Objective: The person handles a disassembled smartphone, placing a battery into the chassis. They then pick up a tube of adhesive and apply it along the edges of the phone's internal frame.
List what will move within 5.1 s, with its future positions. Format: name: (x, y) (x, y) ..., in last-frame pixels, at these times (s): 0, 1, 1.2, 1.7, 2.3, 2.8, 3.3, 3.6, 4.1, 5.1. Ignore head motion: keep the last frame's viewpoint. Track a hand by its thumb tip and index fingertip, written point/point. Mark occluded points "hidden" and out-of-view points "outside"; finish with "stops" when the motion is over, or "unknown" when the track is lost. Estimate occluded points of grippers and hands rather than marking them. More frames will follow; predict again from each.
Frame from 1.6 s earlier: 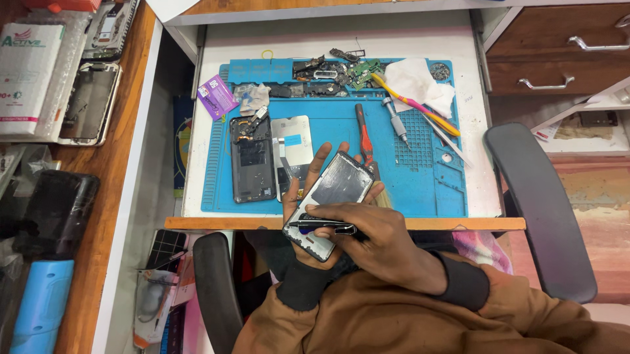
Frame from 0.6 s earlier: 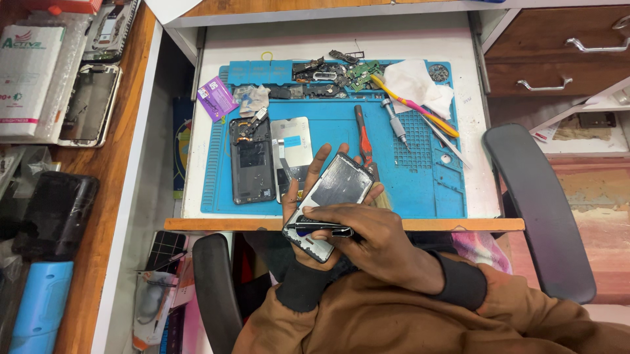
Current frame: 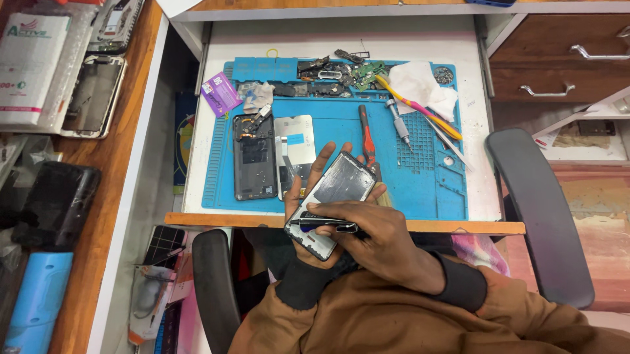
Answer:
black adhesive tube: (328, 223) (327, 223) (327, 225) (329, 216) (329, 219) (332, 212) (329, 216) (329, 215) (334, 210) (334, 209)
right hand: (323, 233)/(316, 208) (323, 232)/(316, 207) (323, 233)/(316, 208) (327, 227)/(320, 202) (325, 228)/(319, 203) (327, 224)/(323, 199) (328, 226)/(323, 201) (327, 225)/(323, 200) (331, 221)/(325, 195) (329, 219)/(325, 194)

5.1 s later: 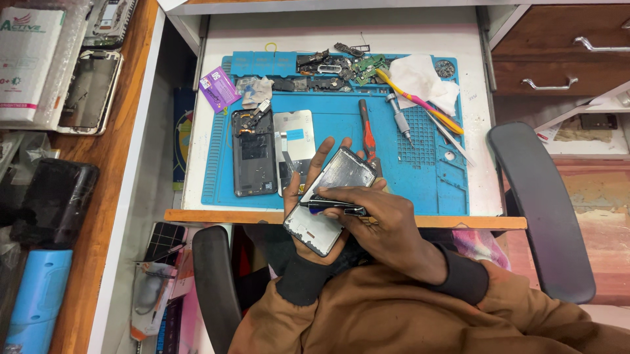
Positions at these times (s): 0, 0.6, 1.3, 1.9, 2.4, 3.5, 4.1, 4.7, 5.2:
black adhesive tube: (335, 206) (343, 199) (333, 208) (335, 206) (339, 202) (340, 202) (341, 202) (340, 203) (344, 196)
right hand: (329, 216)/(326, 191) (336, 208)/(333, 184) (329, 218)/(324, 193) (329, 217)/(326, 190) (332, 213)/(329, 188) (332, 211)/(329, 186) (332, 212)/(329, 186) (334, 211)/(330, 186) (336, 205)/(334, 182)

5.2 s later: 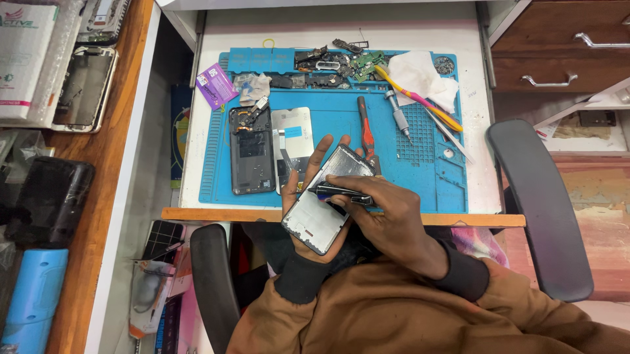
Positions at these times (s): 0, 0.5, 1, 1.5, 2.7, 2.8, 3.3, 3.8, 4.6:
black adhesive tube: (343, 194) (338, 199) (342, 194) (343, 194) (344, 192) (343, 192) (341, 193) (351, 184) (364, 177)
right hand: (335, 202)/(332, 179) (331, 208)/(328, 182) (335, 203)/(333, 178) (334, 203)/(333, 180) (336, 202)/(333, 177) (337, 201)/(334, 177) (335, 201)/(332, 177) (343, 190)/(340, 168) (355, 181)/(354, 160)

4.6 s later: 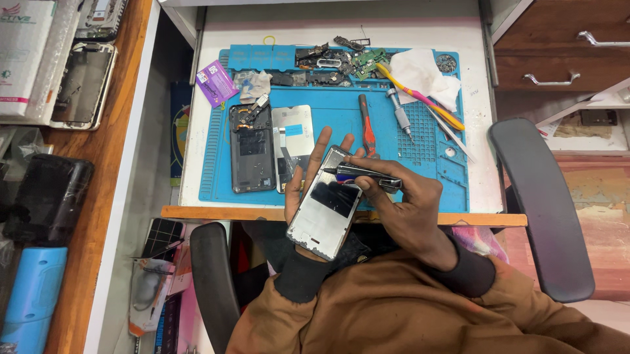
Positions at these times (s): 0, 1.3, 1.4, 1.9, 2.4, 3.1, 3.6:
black adhesive tube: (366, 176) (386, 157) (386, 157) (365, 182) (349, 198) stops
right hand: (357, 180)/(356, 160) (377, 161)/(375, 142) (377, 161)/(376, 142) (354, 188)/(355, 166) (342, 207)/(338, 183) stops

